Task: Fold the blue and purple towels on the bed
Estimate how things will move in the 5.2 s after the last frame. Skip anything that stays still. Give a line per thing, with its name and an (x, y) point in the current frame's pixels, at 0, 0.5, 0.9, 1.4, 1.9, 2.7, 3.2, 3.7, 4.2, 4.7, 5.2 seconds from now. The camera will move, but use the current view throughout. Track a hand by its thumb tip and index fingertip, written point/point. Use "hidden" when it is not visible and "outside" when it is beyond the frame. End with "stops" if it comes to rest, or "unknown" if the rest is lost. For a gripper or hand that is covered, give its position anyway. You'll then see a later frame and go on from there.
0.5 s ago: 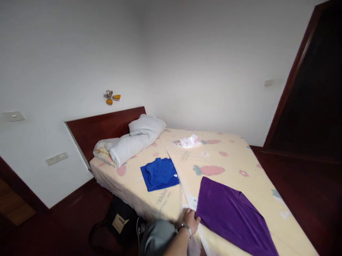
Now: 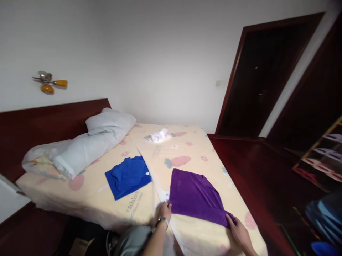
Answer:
purple towel: (197, 196) (195, 195) (194, 194) (195, 204) (197, 205) (196, 199) (197, 209) (199, 209) (198, 208) (197, 201) (197, 200)
left hand: (169, 204)/(169, 206) (171, 198)/(169, 200) (171, 198)/(169, 200) (168, 210)/(169, 207) (166, 222)/(172, 214) (173, 197)/(171, 197) (174, 211)/(171, 209) (171, 213)/(175, 212) (169, 220)/(176, 213) (174, 201)/(171, 198) (173, 208)/(179, 199)
right hand: (226, 213)/(227, 219) (224, 214)/(223, 218) (220, 210)/(225, 213) (229, 226)/(229, 226) (234, 235)/(230, 227) (225, 211)/(231, 221) (235, 227)/(231, 222) unknown

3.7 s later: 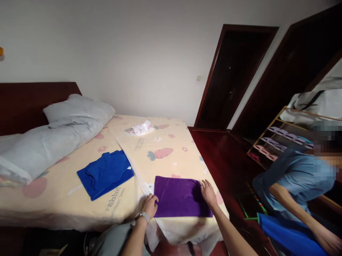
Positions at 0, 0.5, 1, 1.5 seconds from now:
purple towel: (180, 197) (179, 197) (179, 190) (179, 189)
left hand: (154, 206)/(158, 203) (152, 213)/(160, 205) (157, 193)/(154, 191) (156, 200)/(162, 191)

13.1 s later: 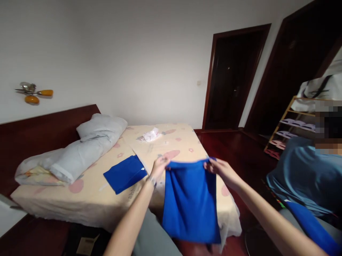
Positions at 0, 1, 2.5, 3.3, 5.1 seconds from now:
blue towel: (191, 201) (178, 171) (181, 176) (181, 176) (180, 172)
left hand: (171, 159)/(169, 160) (169, 189)/(169, 189) unknown

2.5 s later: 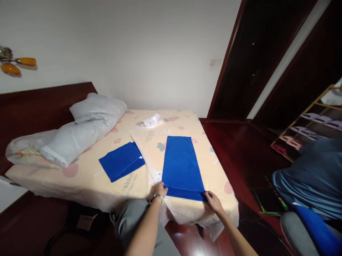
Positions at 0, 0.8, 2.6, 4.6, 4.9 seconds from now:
right hand: (204, 191)/(204, 196) (204, 192)/(205, 192) (204, 186)/(204, 188) (206, 191)/(206, 188) (206, 193)/(207, 194)

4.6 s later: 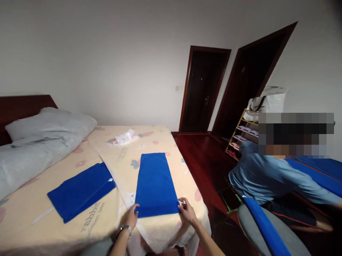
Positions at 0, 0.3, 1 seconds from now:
left hand: (135, 211)/(139, 206) (135, 218)/(139, 215) (137, 211)/(139, 206)
right hand: (179, 205)/(179, 201) (179, 206)/(180, 208) (180, 204)/(178, 203)

